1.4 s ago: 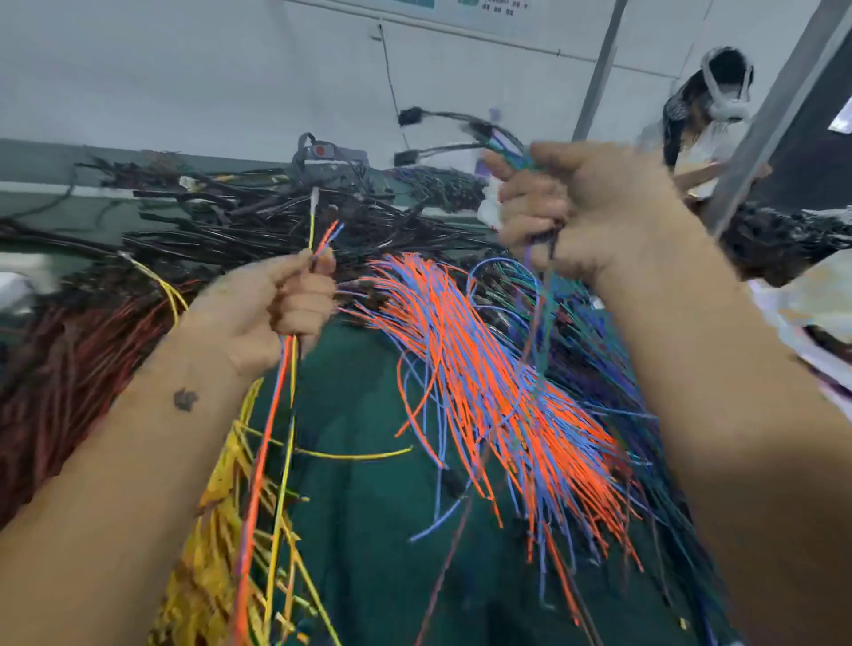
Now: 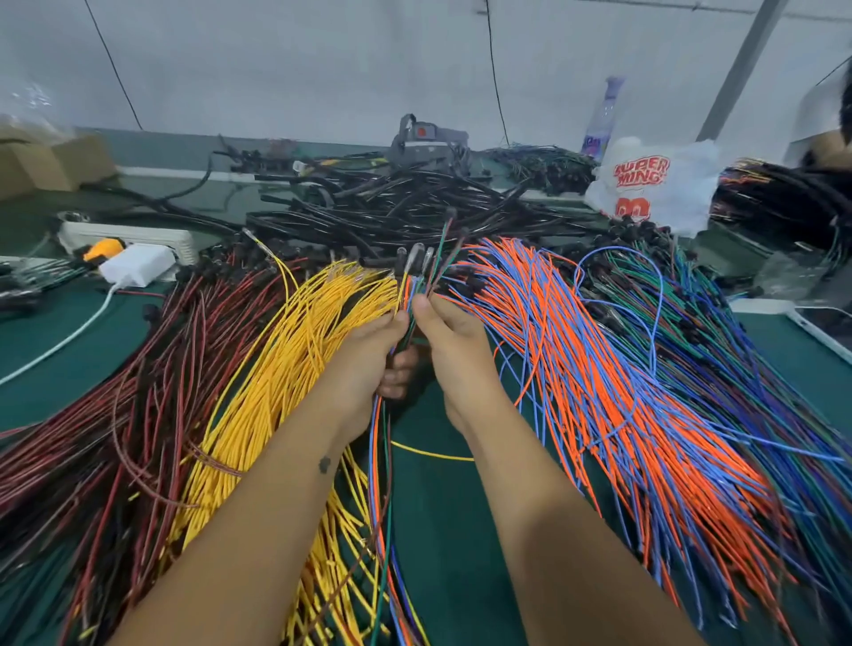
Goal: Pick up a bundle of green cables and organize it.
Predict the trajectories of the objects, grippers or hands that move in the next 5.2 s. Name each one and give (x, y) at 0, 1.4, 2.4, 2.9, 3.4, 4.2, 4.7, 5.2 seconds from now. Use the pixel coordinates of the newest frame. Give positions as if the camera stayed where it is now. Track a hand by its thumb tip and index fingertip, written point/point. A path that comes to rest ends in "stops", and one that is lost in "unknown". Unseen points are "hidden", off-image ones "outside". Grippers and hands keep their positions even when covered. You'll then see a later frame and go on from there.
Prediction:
bundle of multicolored wires with black connectors: (381, 446) (451, 328) (467, 309) (506, 307) (539, 318) (533, 325) (527, 331) (545, 340)
left hand: (409, 310)/(421, 312) (438, 348)/(442, 370) (385, 353)/(398, 340) (375, 323)/(391, 333) (371, 319)/(386, 315) (288, 273)/(352, 266) (295, 270)/(356, 268) (369, 313)/(377, 315)
right hand: (415, 299)/(399, 318) (471, 277)/(470, 296) (413, 311)/(418, 342) (436, 309)/(429, 316) (405, 319)/(399, 322) (389, 323)/(380, 324) (367, 333)/(357, 325) (394, 327)/(385, 318)

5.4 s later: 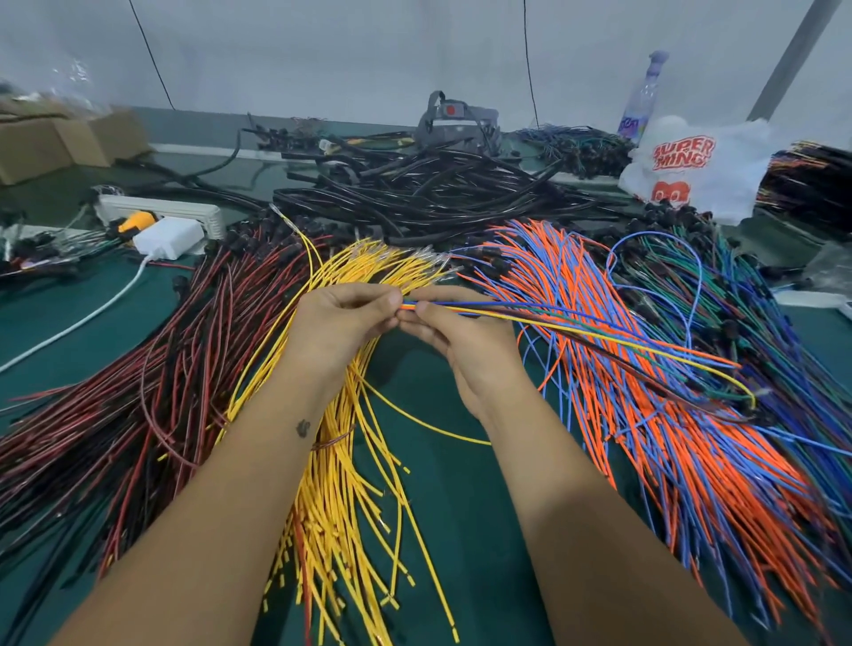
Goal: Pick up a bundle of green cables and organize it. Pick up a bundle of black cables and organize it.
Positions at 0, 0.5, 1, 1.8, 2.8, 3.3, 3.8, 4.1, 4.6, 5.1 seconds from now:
bundle of multicolored wires with black connectors: (579, 325) (586, 328) (577, 342) (583, 336) (583, 354) (588, 362) (584, 359) (580, 352) (585, 352) (580, 360)
black tubular cable sleeve: hidden hidden (391, 243) (201, 267) (287, 292) (276, 307) (280, 306) (276, 302) (284, 301) (275, 304)
left hand: (399, 297)/(400, 293) (397, 231)/(400, 236) (410, 236)/(403, 233) (172, 42)/(165, 70) (403, 288)/(412, 283) (413, 287)/(420, 279) (419, 286)/(423, 267) (418, 291)/(423, 269) (419, 296)/(421, 270) (419, 293)/(416, 280)
right hand: (416, 310)/(412, 299) (433, 307)/(431, 301) (422, 309)/(423, 303) (418, 313)/(417, 307) (449, 294)/(448, 287) (449, 291)/(452, 284) (445, 291)/(444, 284) (442, 296)/(439, 291) (446, 296)/(448, 290) (437, 296)/(433, 293)

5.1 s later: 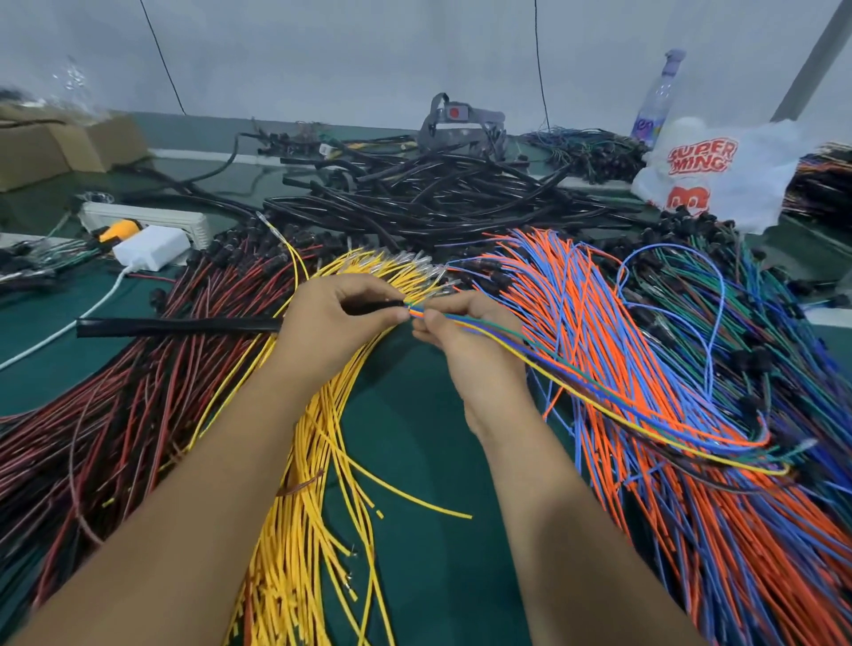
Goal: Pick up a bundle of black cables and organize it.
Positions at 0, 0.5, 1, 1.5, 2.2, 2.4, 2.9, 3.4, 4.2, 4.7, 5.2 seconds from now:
bundle of multicolored wires with black connectors: (586, 390) (585, 381) (580, 372) (575, 370) (560, 352) (545, 342) (515, 324) (458, 303) (430, 303) (396, 327) (373, 323)
black tubular cable sleeve: (246, 325) (249, 333) (254, 330) (254, 335) (264, 325) (274, 337) (239, 326) (242, 347) (256, 354) (266, 343) (253, 350)
left hand: (408, 312)/(405, 298) (417, 336)/(420, 320) (411, 332)/(424, 318) (413, 324)/(429, 302) (425, 337)/(416, 330) (426, 316)/(428, 305) (399, 320)/(381, 331) (401, 303)/(377, 330) (415, 305)/(395, 330) (430, 331)/(409, 331) (424, 307)/(425, 315)
right hand: (428, 316)/(423, 312) (430, 324)/(424, 326) (425, 317)/(428, 315) (425, 312)/(433, 312) (439, 295)/(418, 311) (429, 286)/(419, 307) (485, 281)/(459, 316) (473, 272)/(467, 293) (461, 272)/(461, 289) (463, 270)/(440, 305) (464, 276)/(447, 289)

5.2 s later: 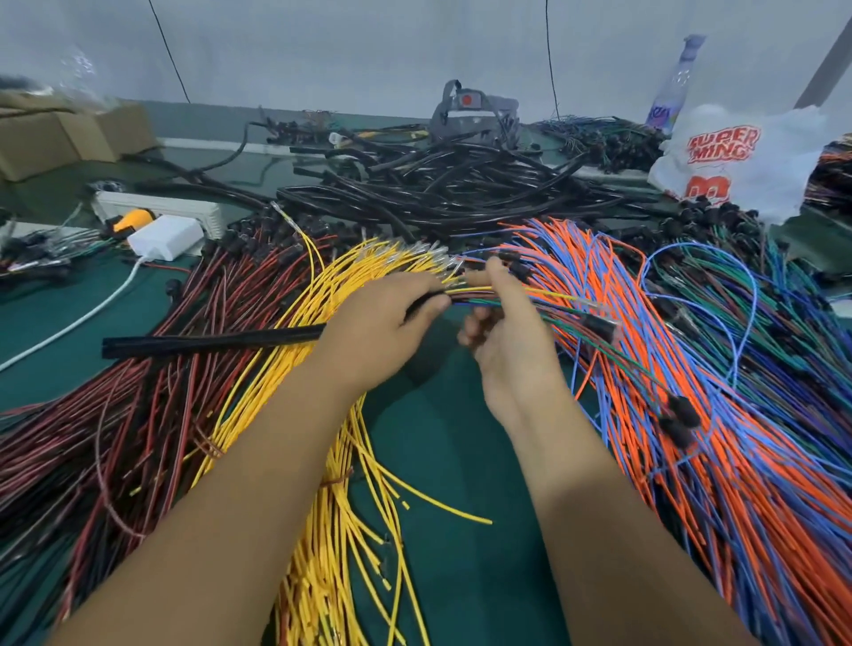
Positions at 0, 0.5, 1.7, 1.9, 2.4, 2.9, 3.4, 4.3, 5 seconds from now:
bundle of multicolored wires with black connectors: (393, 312) (359, 332) (295, 327) (293, 339) (294, 343) (292, 336) (292, 338) (292, 347) (286, 351)
black tubular cable sleeve: (273, 338) (282, 337) (235, 350) (231, 356) (229, 349) (251, 333) (251, 336) (234, 360) (232, 357)
left hand: (445, 295)/(445, 304) (463, 324)/(442, 327) (425, 271)/(413, 284) (421, 277)/(412, 292) (434, 297)/(422, 314) (429, 289)/(401, 327) (422, 274)/(423, 317) (433, 288)/(438, 276) (426, 272)/(441, 290)
right hand: (486, 264)/(469, 277) (488, 266)/(480, 297) (477, 275)/(473, 279) (522, 270)/(505, 281) (515, 260)/(497, 262) (493, 266)/(473, 288) (495, 273)/(498, 269) (494, 278)/(493, 279) (486, 282)/(498, 283)

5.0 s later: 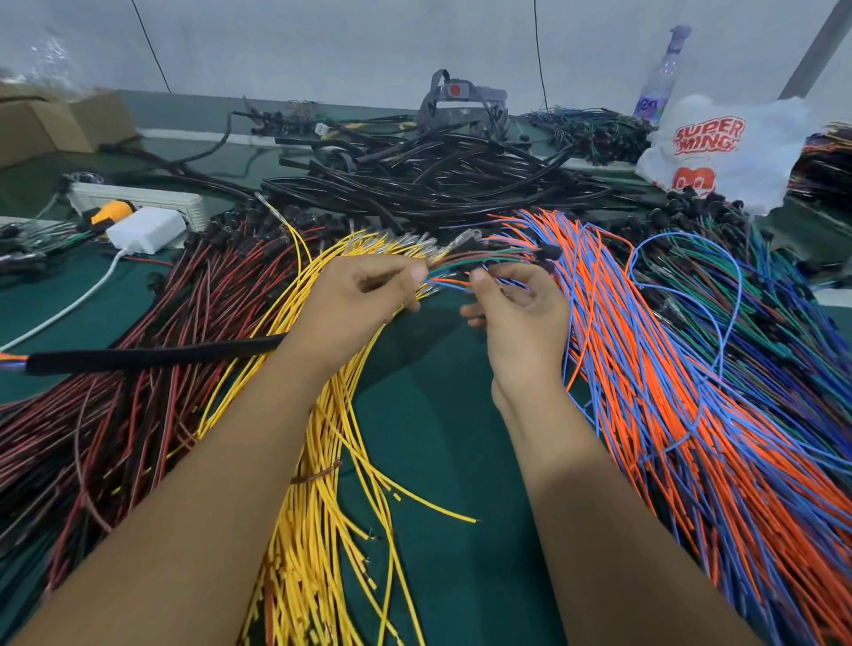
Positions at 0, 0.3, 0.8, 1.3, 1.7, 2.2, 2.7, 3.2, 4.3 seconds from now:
bundle of multicolored wires with black connectors: (273, 345) (276, 331) (271, 302) (283, 322) (275, 328) (273, 320) (276, 325) (278, 328) (284, 326)
black tubular cable sleeve: (217, 352) (221, 347) (210, 328) (229, 337) (214, 344) (210, 339) (221, 330) (213, 336) (241, 327)
left hand: (415, 263)/(430, 281) (431, 289)/(436, 272) (410, 280)/(420, 267) (427, 286)/(448, 262) (425, 290)/(424, 293) (418, 283)/(421, 286) (457, 310)/(454, 284) (451, 300)/(439, 278) (422, 306)/(394, 320)
right hand: (476, 274)/(488, 274) (494, 295)/(489, 248) (490, 278)/(488, 249) (502, 270)/(514, 254) (487, 260)/(490, 247) (476, 262)/(471, 269) (481, 265)/(477, 272) (485, 261)/(465, 260) (499, 240)/(461, 258)

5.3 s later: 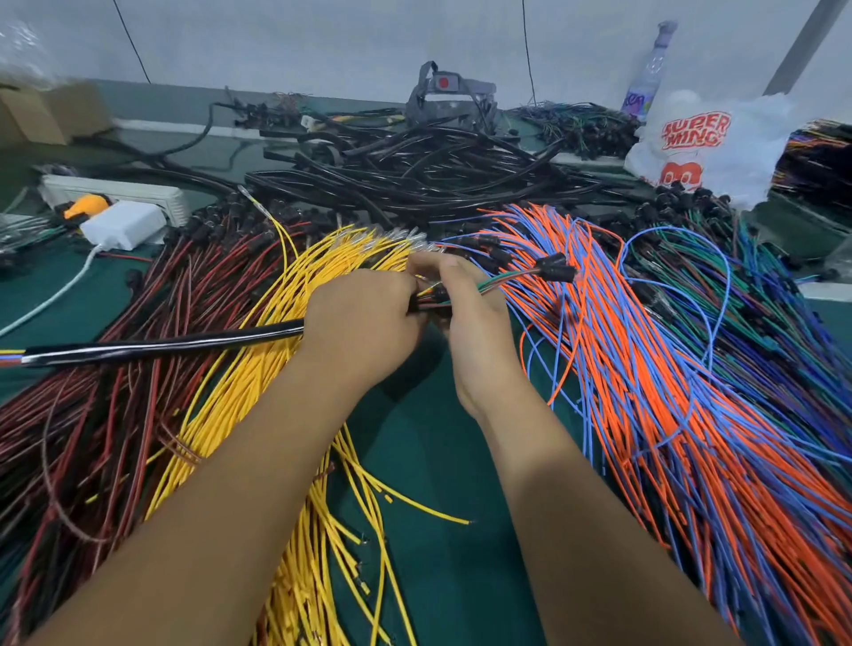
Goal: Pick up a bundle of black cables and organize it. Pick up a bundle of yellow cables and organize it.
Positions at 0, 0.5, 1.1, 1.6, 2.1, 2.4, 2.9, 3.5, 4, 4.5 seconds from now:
bundle of multicolored wires with black connectors: (253, 336) (248, 314) (241, 318) (234, 320) (253, 310) (132, 248) outside outside outside outside
black tubular cable sleeve: (226, 340) (237, 317) (227, 321) (227, 322) (254, 311) (132, 248) outside outside outside outside
left hand: (420, 298)/(416, 289) (424, 287)/(431, 263) (418, 288)/(411, 283) (420, 298)/(419, 290) (400, 301)/(394, 285) (246, 244)/(228, 265) outside outside (104, 231)/(120, 246) (115, 277)/(114, 282)
right hand: (441, 268)/(407, 263) (465, 260)/(456, 249) (452, 276)/(447, 262) (451, 284)/(450, 278) (467, 273)/(471, 267) (389, 277)/(396, 247) (203, 424)/(183, 389) (215, 422)/(177, 404) (384, 315)/(354, 310) (370, 325)/(337, 324)

